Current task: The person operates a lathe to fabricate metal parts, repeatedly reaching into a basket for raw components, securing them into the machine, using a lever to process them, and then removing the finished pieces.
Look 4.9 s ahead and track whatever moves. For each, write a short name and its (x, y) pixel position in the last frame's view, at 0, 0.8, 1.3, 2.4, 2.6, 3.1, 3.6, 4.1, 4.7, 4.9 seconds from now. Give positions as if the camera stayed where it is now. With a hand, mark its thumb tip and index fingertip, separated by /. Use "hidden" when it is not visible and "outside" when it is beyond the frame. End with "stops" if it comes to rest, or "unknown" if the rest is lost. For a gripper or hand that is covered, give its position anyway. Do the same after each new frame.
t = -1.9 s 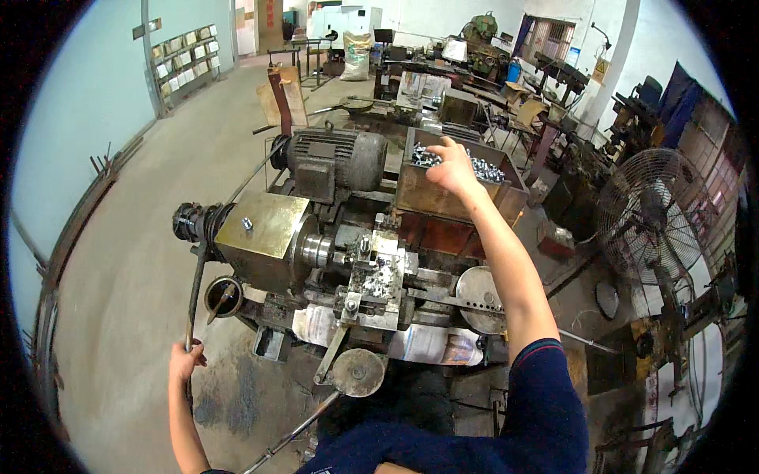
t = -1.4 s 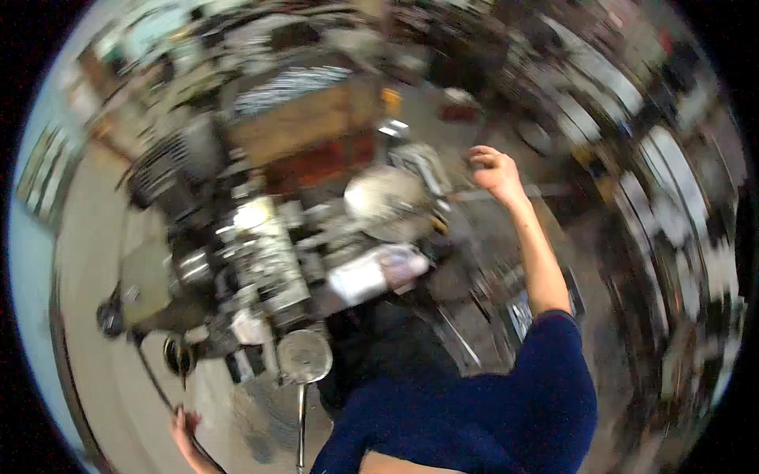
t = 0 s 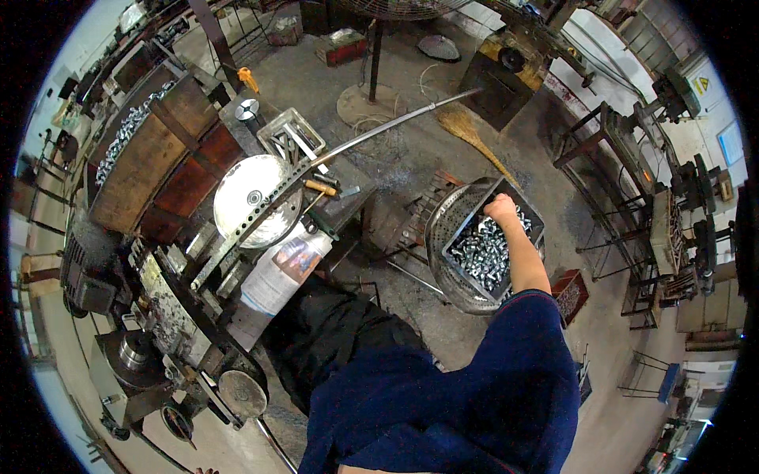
long curved clamping lever: (178, 465) (194, 472) outside outside outside outside outside stops
straight steel feed lever: (403, 118) (403, 118) (403, 118) (403, 118) (403, 118) (403, 118) (403, 118) (401, 123) (389, 225) (389, 231)
short black switch lever: hidden hidden hidden hidden hidden outside (202, 428) (209, 422) (221, 410) (221, 410)
small shiny metal fitting: (489, 213) (482, 186) (162, 330) (138, 327) stops
left hand: (195, 456)/(198, 454) (200, 468)/(202, 466) (222, 472)/outside outside outside outside (234, 408)/(225, 407) (232, 424)/(224, 421) (270, 436)/(266, 433) (256, 426)/(251, 421)
right hand: (489, 207)/(495, 203) (481, 197)/(479, 188) (183, 341)/(165, 339) (148, 346)/(145, 339) (152, 388)/(136, 388) unknown

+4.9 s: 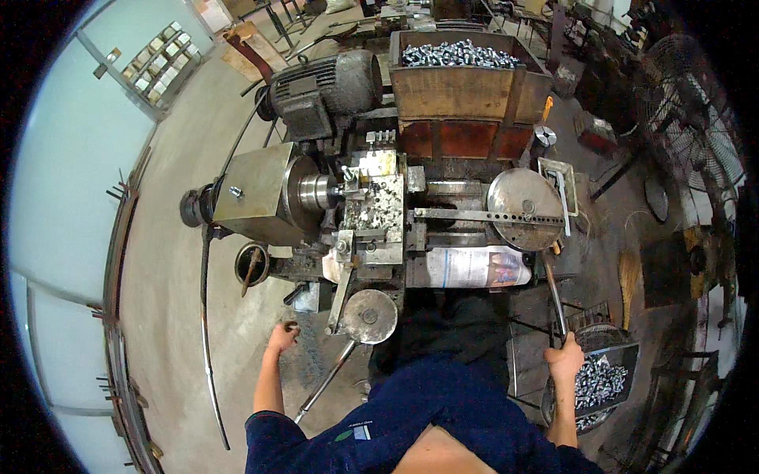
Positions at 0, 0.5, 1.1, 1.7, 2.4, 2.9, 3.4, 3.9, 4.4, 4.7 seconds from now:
long curved clamping lever: (204, 326) (204, 326) (204, 326) (197, 315) (220, 312) (220, 310) (216, 282) (219, 272) (207, 269) (206, 273)
straight steel feed lever: (560, 314) (602, 280) (619, 254) stops
left hand: (297, 332)/(296, 325) (277, 308)/(272, 302) (304, 306)/(295, 304) (205, 297)/(202, 288) (232, 328)/(226, 324) (229, 329)/(228, 319) (226, 321)/(227, 312) (227, 320)/(226, 309) (220, 322)/(220, 310) (217, 310)/(219, 308)
right hand: (555, 350)/(567, 341) (608, 290)/(616, 287) (588, 268)/(604, 238) (348, 221)/(337, 205) (337, 215)/(341, 203) (409, 72)/(398, 41) (632, 298)/(639, 288) (613, 373)/(618, 376) (600, 369)/(606, 370) (603, 364)/(608, 360)

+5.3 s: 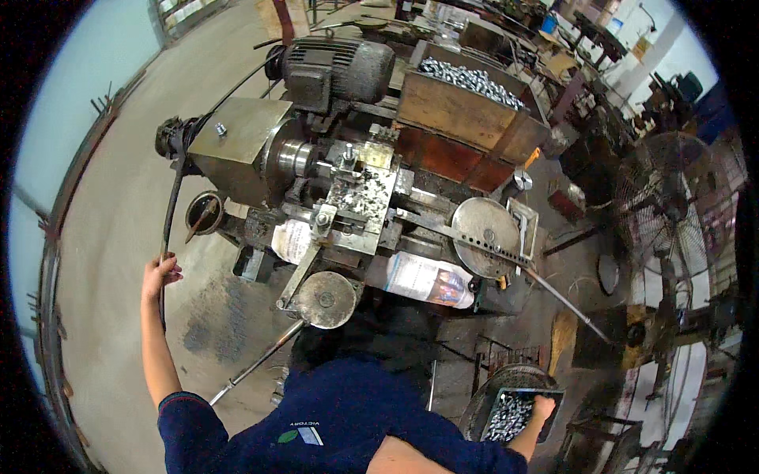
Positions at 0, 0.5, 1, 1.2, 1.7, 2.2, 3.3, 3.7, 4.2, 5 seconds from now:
long curved clamping lever: (164, 255) (167, 257) (170, 282) (168, 289) (170, 281) (134, 260) (140, 265) stops
straight steel feed lever: (569, 306) (569, 306) (569, 306) (569, 306) hidden hidden (568, 306) (519, 343) (498, 336) (572, 294)
small shiny metal fitting: (541, 401) (529, 288) (341, 155) (337, 159) (340, 153) (339, 156) (321, 168) stops
left hand: (168, 260)/(169, 258) (174, 258)/(177, 255) (177, 300)/(165, 291) (175, 299)/(166, 296) (174, 298)/(169, 297) (128, 278)/(127, 277) (226, 278)/(222, 269) (221, 314)/(221, 308) (227, 281)/(227, 276) (251, 266)/(240, 268)
right hand: (538, 395)/(540, 398) (523, 316)/(525, 295) (335, 189)/(336, 174) (329, 191)/(331, 175) (320, 179)/(322, 170) (312, 179)/(316, 170) (554, 306)/(562, 295) (510, 358)/(522, 352) (490, 365)/(501, 360) (562, 289)/(569, 286)

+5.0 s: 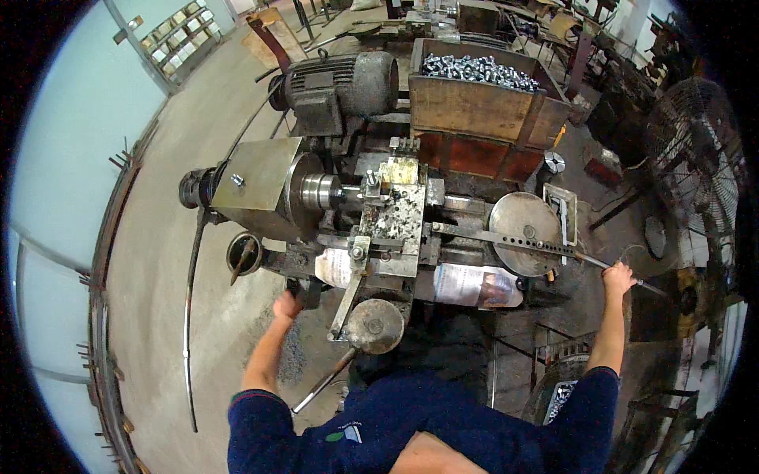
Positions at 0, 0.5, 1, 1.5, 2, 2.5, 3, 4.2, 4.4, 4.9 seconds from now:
long curved clamping lever: (189, 310) (189, 310) (189, 310) (216, 313) (218, 302) (204, 286) (196, 255) (205, 326) stops
small shiny metal fitting: hidden hidden hidden hidden hidden hidden (589, 397) (526, 301) (419, 278) (395, 271)
left hand: (300, 294)/(289, 297) (296, 310)/(287, 298) (180, 287)/(177, 285) (224, 319)/(216, 322) (225, 308)/(225, 307) (210, 297)/(215, 293) (231, 300)/(226, 295) (287, 257)/(291, 241) (385, 259)/(402, 271) (388, 264)/(391, 273)
right hand: (611, 270)/(617, 266) (570, 295)/(585, 269) (365, 218)/(354, 199) (358, 217)/(360, 203) (449, 101)/(441, 68) (621, 298)/(624, 287) (591, 396)/(597, 398) (532, 335)/(529, 313) (440, 331)/(426, 294) (406, 319)/(392, 286)

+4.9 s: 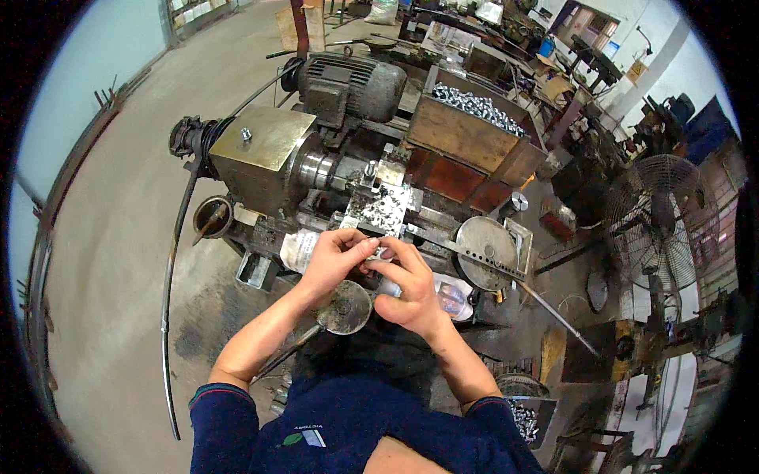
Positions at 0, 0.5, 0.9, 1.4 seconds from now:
small shiny metal fitting: (381, 251) (340, 223) (344, 174) (339, 175)
left hand: (375, 244)/(374, 255) (336, 230)/(330, 228) (165, 266)/(164, 252) (184, 290)/(175, 288)
right hand: (384, 295)/(377, 263) (356, 256)/(344, 237) (347, 198)/(350, 186) (338, 193)/(343, 186)

